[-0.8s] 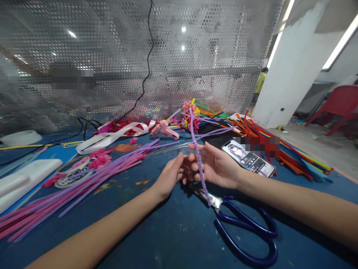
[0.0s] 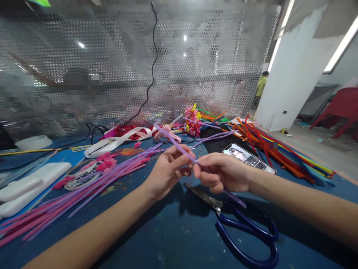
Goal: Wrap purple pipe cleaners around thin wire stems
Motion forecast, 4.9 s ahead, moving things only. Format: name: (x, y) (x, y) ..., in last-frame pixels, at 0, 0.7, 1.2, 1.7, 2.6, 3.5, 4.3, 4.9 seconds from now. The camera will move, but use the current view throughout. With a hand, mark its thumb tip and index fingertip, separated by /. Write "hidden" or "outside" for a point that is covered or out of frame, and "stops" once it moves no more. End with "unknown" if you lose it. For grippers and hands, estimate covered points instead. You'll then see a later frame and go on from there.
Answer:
purple pipe cleaner on thin stem: (199, 164) (197, 165) (195, 201) (204, 150) (195, 165) (199, 158) (209, 151) (200, 163)
left hand: (191, 157)/(190, 152) (172, 148)/(180, 135) (176, 186)/(186, 184) (195, 167)/(202, 164) (177, 143)/(178, 144) (188, 162)/(195, 160) (186, 160)/(193, 158) (186, 154)/(185, 161)
right hand: (199, 165)/(199, 176) (198, 169)/(199, 180) (203, 207)/(202, 223) (210, 147)/(206, 158) (207, 171)/(199, 172) (209, 161)/(202, 164) (215, 158)/(211, 159) (210, 166)/(203, 170)

